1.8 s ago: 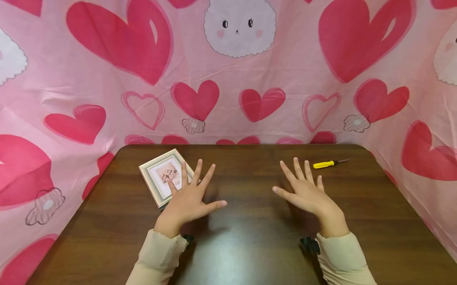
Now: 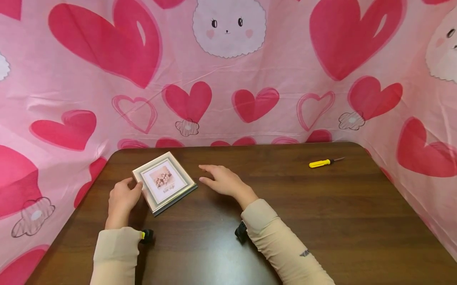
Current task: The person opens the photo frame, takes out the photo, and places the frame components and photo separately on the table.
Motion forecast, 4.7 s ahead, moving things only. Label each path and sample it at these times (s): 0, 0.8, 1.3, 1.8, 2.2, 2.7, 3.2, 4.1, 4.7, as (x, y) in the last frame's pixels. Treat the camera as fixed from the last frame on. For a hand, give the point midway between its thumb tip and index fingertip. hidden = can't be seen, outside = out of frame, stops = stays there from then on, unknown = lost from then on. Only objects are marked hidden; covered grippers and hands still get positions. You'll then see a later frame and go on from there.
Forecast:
white photo frame: (164, 182) (163, 181) (164, 180) (167, 181) (171, 182) (181, 181) (198, 178) (230, 178) (240, 177)
left hand: (132, 182) (137, 186) (140, 189) (143, 189) (147, 188) (157, 186) (176, 182) (209, 178) (220, 177)
right hand: (198, 173) (189, 180) (189, 182) (191, 182) (195, 185) (204, 186) (221, 186) (253, 192) (263, 193)

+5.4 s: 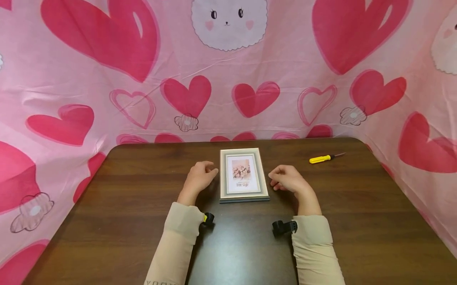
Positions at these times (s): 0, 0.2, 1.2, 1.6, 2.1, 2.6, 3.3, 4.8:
white photo frame: (243, 173) (243, 173) (242, 173) (242, 173) (242, 173) (242, 172) (240, 171) (236, 164)
left hand: (216, 168) (208, 169) (221, 195) (220, 194) (220, 194) (221, 193) (219, 190) (219, 169)
right hand: (270, 178) (271, 169) (264, 173) (264, 174) (264, 174) (264, 174) (262, 174) (257, 174)

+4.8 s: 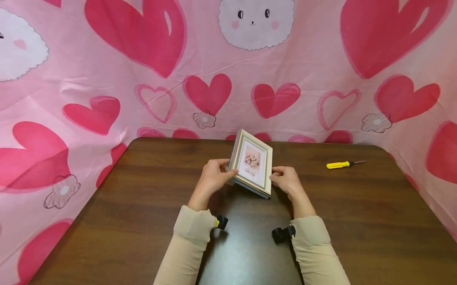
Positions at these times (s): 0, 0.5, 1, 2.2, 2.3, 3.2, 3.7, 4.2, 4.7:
white photo frame: (251, 163) (252, 161) (252, 160) (258, 161) (259, 161) (258, 160) (257, 156) (260, 155) (263, 154)
left hand: (235, 166) (238, 162) (240, 161) (249, 162) (250, 163) (256, 164) (260, 168) (266, 171) (267, 169)
right hand: (272, 175) (270, 176) (268, 176) (262, 132) (260, 130) (260, 129) (263, 130) (258, 136) (266, 136)

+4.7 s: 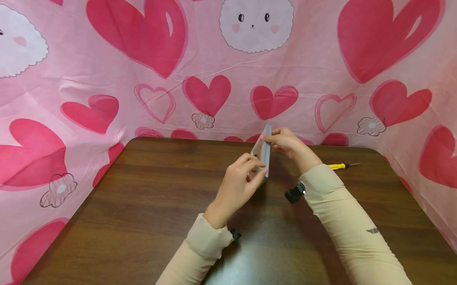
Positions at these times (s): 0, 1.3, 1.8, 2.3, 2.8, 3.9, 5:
white photo frame: (261, 155) (264, 165) (267, 167) (269, 169) (270, 172) (268, 174) (264, 182)
left hand: (266, 170) (248, 188) (252, 196) (253, 196) (253, 195) (251, 198) (246, 204)
right hand: (265, 137) (276, 143) (281, 147) (285, 151) (288, 158) (287, 166) (284, 172)

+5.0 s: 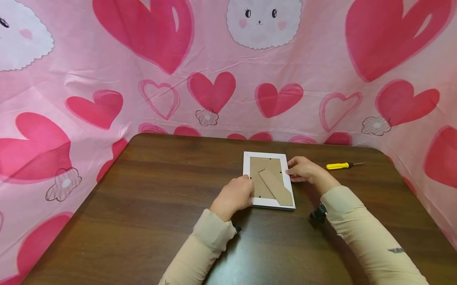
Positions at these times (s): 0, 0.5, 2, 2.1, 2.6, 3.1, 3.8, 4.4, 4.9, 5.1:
yellow-handled screwdriver: (343, 165) (343, 165) (334, 165) (334, 166) (334, 164) (335, 151) (325, 143) (297, 155) (289, 155) (289, 153)
left hand: (250, 202) (254, 183) (247, 179) (247, 180) (247, 181) (247, 180) (248, 182) (247, 187) stops
right hand: (287, 170) (305, 158) (336, 168) (336, 168) (335, 166) (335, 150) (338, 132) (309, 143) (299, 141) (300, 138)

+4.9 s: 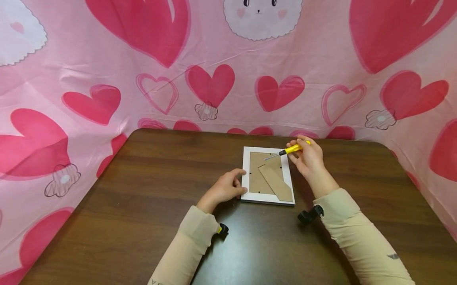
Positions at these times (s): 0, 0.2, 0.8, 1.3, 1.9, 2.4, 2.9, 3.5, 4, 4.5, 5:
yellow-handled screwdriver: (288, 150) (288, 148) (286, 153) (277, 160) (272, 166) (272, 167) (270, 167) (271, 169) (271, 169) (264, 163) (255, 160)
right hand: (300, 136) (300, 133) (303, 135) (299, 144) (297, 152) (297, 154) (294, 153) (295, 159) (295, 159) (285, 146) (269, 141)

